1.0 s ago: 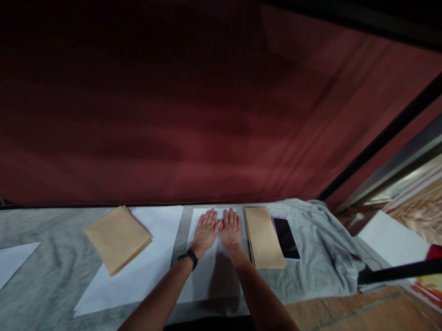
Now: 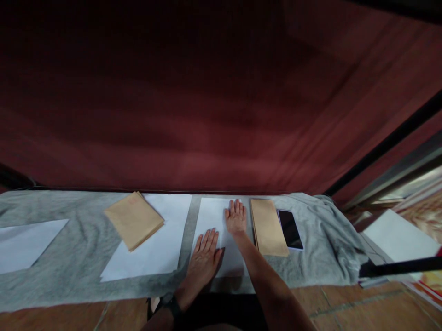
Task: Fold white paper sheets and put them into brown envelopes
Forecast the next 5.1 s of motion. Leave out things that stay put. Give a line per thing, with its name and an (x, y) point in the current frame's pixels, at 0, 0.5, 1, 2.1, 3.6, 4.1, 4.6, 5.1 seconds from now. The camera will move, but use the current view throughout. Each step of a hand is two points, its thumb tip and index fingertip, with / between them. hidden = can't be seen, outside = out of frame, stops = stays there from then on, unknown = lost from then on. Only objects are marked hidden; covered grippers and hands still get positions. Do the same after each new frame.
left hand: (220, 251)/(219, 234) (213, 254)/(219, 236) (208, 261)/(204, 241) (188, 273)/(203, 262) (194, 245)/(194, 231) (195, 245)/(196, 229) (215, 247)/(218, 230) (213, 243)/(212, 228)
right hand: (228, 210)/(233, 201) (215, 246)/(218, 231) (230, 257)/(235, 240) (249, 268)/(243, 254) (246, 248)/(244, 250) (245, 248)/(245, 238) (229, 245)/(228, 231) (221, 247)/(227, 231)

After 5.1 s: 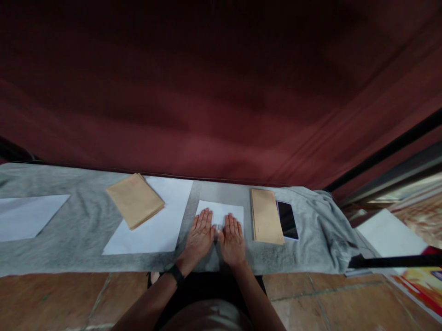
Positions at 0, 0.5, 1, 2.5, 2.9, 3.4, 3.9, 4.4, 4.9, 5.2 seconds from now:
left hand: (211, 228)/(211, 214) (206, 225)/(202, 212) (216, 219)/(220, 207) (194, 222)/(197, 209) (206, 222)/(208, 210) (216, 222)/(214, 210) (217, 223)/(213, 209) (216, 223)/(212, 209) (208, 229)/(202, 214) (204, 235)/(199, 219)
right hand: (220, 232)/(226, 217) (231, 230)/(240, 218) (219, 218)/(222, 208) (227, 219)/(233, 209) (219, 224)/(221, 213) (225, 223)/(229, 211) (234, 225)/(241, 215) (220, 236)/(224, 223) (227, 238)/(236, 223) (229, 239)/(237, 223)

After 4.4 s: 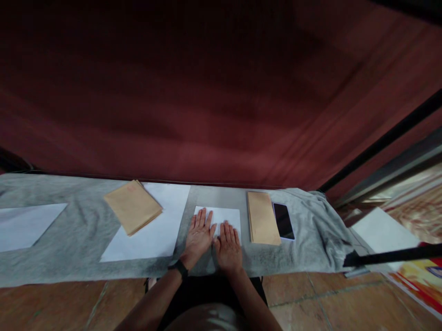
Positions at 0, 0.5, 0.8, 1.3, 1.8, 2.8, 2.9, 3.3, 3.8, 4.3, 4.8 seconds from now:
left hand: (213, 227)/(210, 213) (206, 233)/(199, 218) (201, 239)/(196, 224) (209, 255)/(208, 235) (216, 233)/(220, 221) (210, 226)/(205, 212) (208, 228)/(203, 214) (207, 230)/(201, 214) (204, 239)/(198, 224) (196, 231)/(194, 222) (204, 233)/(203, 229)
right hand: (217, 240)/(221, 226) (225, 242)/(232, 226) (226, 242)/(233, 226) (231, 243)/(236, 228) (221, 242)/(220, 229) (227, 224)/(235, 212) (228, 223)/(235, 211) (216, 244)/(222, 227) (228, 258)/(235, 239) (230, 256)/(235, 239) (226, 253)/(225, 233)

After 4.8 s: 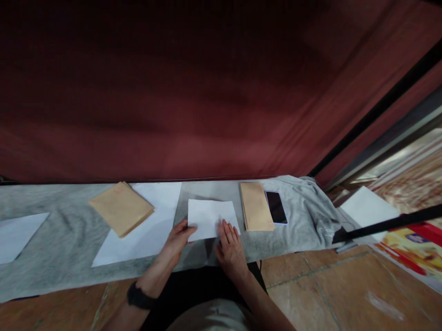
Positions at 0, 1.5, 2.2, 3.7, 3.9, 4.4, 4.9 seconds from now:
left hand: (198, 228)/(197, 223) (229, 226)/(229, 215) (207, 215)/(203, 203) (208, 251)/(209, 232) (213, 255)/(214, 235) (202, 258)/(198, 235) (211, 258)/(213, 238)
right hand: (222, 244)/(219, 225) (216, 241)/(216, 226) (219, 240)/(217, 225) (224, 235)/(225, 220) (217, 246)/(216, 231) (224, 248)/(226, 230) (219, 254)/(216, 237)

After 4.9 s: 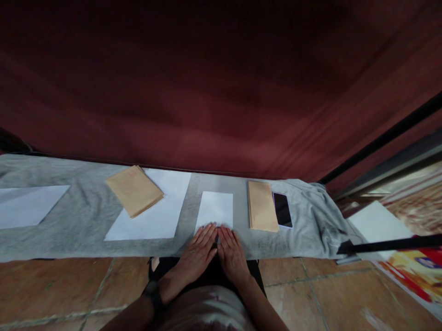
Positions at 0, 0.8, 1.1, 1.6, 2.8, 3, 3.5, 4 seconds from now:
left hand: (213, 249)/(218, 230) (224, 241)/(228, 223) (222, 234)/(221, 216) (209, 229)/(206, 212) (221, 211)/(223, 201) (216, 208)/(217, 197) (214, 208)/(213, 197) (214, 208)/(213, 196)
right hand: (222, 246)/(221, 230) (226, 248)/(226, 231) (225, 248)/(226, 232) (225, 245)/(226, 227) (223, 215)/(226, 203) (223, 215)/(226, 203) (223, 206)/(227, 196) (222, 225)/(224, 212)

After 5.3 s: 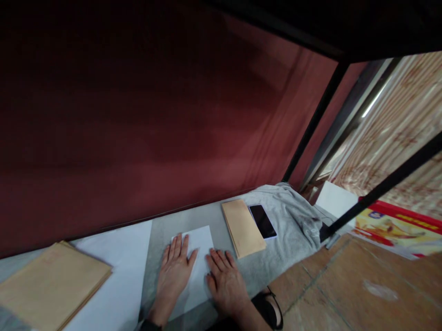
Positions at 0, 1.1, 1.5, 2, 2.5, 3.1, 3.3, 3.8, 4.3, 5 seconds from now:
left hand: (195, 253)/(186, 237) (200, 295)/(199, 270) (201, 289)/(199, 263) (189, 296)/(176, 269) (201, 316)/(196, 280) (190, 310)/(193, 286) (184, 311)/(196, 286) (170, 304)/(188, 279) (191, 279)/(194, 257) (197, 252)/(194, 237)
right hand: (206, 277)/(206, 257) (208, 269)/(206, 253) (203, 275)/(202, 253) (211, 276)/(212, 252) (206, 292)/(205, 265) (223, 271)/(213, 261) (225, 269)/(213, 260) (228, 272)/(212, 260) (203, 276)/(199, 258) (200, 250)/(199, 236)

